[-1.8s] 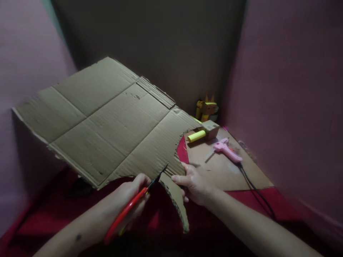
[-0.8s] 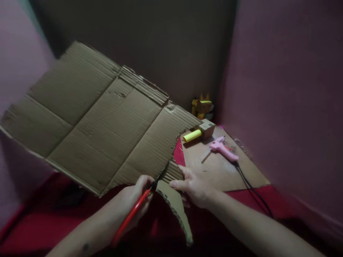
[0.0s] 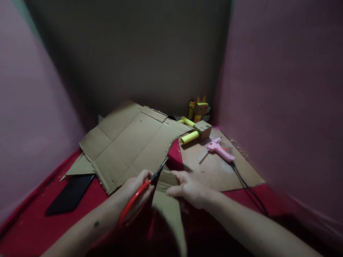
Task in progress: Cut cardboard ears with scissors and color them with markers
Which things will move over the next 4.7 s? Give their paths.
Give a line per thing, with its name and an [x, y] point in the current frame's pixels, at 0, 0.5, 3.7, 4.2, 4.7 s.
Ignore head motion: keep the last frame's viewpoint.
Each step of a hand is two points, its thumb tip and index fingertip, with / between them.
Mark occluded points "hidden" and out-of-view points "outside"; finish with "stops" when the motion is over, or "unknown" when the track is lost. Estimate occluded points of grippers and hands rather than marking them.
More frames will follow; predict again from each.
red and yellow handled scissors: [140, 200] [139, 206] [137, 211] stops
small cut cardboard piece: [167, 198] [172, 188] [149, 151] [154, 148] [155, 152]
printed flattened cardboard box: [80, 166] [80, 166] [108, 139] [78, 136] [39, 131]
right hand: [164, 198]/[163, 188] [175, 179]/[174, 172] [133, 132]/[133, 143] [140, 144]/[141, 146] unknown

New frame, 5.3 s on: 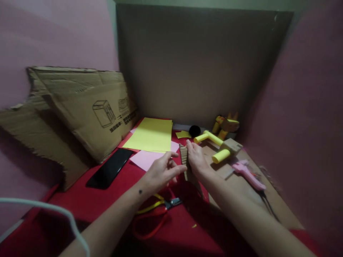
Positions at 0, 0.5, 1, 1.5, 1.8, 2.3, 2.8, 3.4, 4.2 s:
small cut cardboard piece: [186, 163] [190, 160] [190, 166] [185, 161] [182, 151] [189, 159] [189, 162] [189, 161] [192, 155]
left hand: [183, 165]/[180, 159] [185, 153]/[186, 150] [184, 153]/[183, 157] [177, 149]/[177, 152] [172, 147]/[170, 147] [180, 167]/[175, 173] [183, 164]/[182, 168] [184, 163]/[182, 168] [180, 159]/[176, 164]
right hand: [186, 140]/[185, 150] [191, 163]/[187, 157] [190, 168]/[184, 161] [194, 158]/[181, 167] [198, 158]/[195, 163] [206, 151]/[201, 149] [206, 151]/[199, 151] [197, 161]/[196, 158] [198, 167]/[197, 158]

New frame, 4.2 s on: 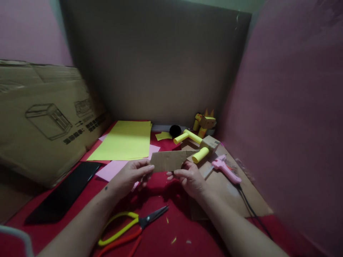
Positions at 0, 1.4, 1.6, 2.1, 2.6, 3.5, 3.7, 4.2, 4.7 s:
red and yellow handled scissors: [134, 226] [125, 205] [136, 201] [146, 191] [148, 189] [150, 192] [151, 188] [140, 191] hidden
small cut cardboard piece: [169, 161] [181, 156] [181, 157] [177, 162] [177, 161] [177, 162] [176, 164] [175, 166] [177, 163]
left hand: [155, 167]/[152, 173] [129, 219]/[119, 221] [134, 213]/[135, 212] [141, 201]/[143, 200] [143, 199]/[146, 198] [150, 198]/[146, 204] [148, 192]/[147, 201] [150, 192]/[145, 197] unknown
right hand: [175, 173]/[174, 163] [180, 162]/[179, 160] [180, 163]/[178, 160] [174, 168]/[173, 167] [173, 168]/[174, 168] [172, 169]/[172, 169] [171, 171]/[170, 170] [170, 173]/[169, 174] [173, 169]/[172, 168]

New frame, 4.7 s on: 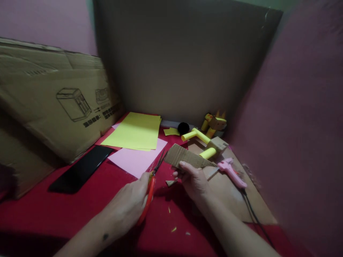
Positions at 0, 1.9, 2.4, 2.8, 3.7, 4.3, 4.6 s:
red and yellow handled scissors: hidden [155, 179] [156, 180] [154, 181] [155, 181] [155, 175] [147, 169]
right hand: [181, 163]/[179, 162] [176, 165]/[175, 167] [176, 166]/[174, 169] [175, 166]/[174, 170] [174, 167]/[173, 171] [184, 161]/[184, 161] [182, 162]/[181, 164]

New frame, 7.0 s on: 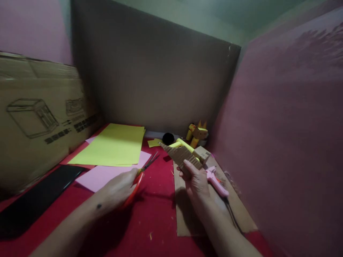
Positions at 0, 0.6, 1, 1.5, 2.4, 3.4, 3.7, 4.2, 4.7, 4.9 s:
red and yellow handled scissors: hidden [149, 182] [149, 182] [149, 182] [150, 183] [141, 173] [114, 153] [115, 154] [126, 161] [127, 160]
small cut cardboard piece: [182, 156] [176, 164] [176, 165] [177, 165] [172, 169] [163, 181] [143, 156] [143, 158] [150, 167] [151, 167]
pointed cardboard offcut: hidden hidden hidden hidden [152, 163] [150, 171] [150, 174] hidden hidden hidden
right hand: [184, 160]/[186, 159] [175, 168]/[176, 167] [174, 168]/[176, 168] [174, 168]/[176, 168] [171, 171]/[172, 170] [166, 181]/[161, 176] [154, 180]/[150, 170] outside outside [168, 168]/[172, 162]

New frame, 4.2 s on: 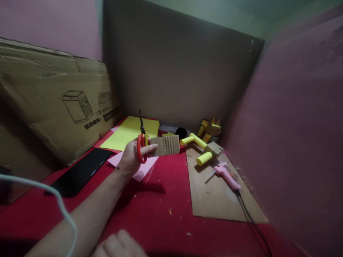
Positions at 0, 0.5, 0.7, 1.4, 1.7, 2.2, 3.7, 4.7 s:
red and yellow handled scissors: [143, 140] [151, 146] [152, 146] [160, 155] [160, 156] [160, 154] [157, 155] [161, 161]
small cut cardboard piece: [165, 146] [171, 153] [172, 154] [179, 160] [181, 160] [183, 159] [180, 161] [183, 164]
left hand: [158, 145]/[151, 142] [165, 152]/[159, 149] [166, 152]/[160, 150] [174, 160]/[166, 157] [174, 161]/[167, 157] [172, 163]/[169, 158] [169, 163]/[164, 159] [174, 165]/[168, 164]
right hand: outside [145, 218]/[144, 223] [188, 155]/[190, 151] [183, 161]/[180, 159] [183, 162]/[182, 159] [183, 165]/[182, 159] [181, 164]/[176, 157] [182, 167]/[179, 163]

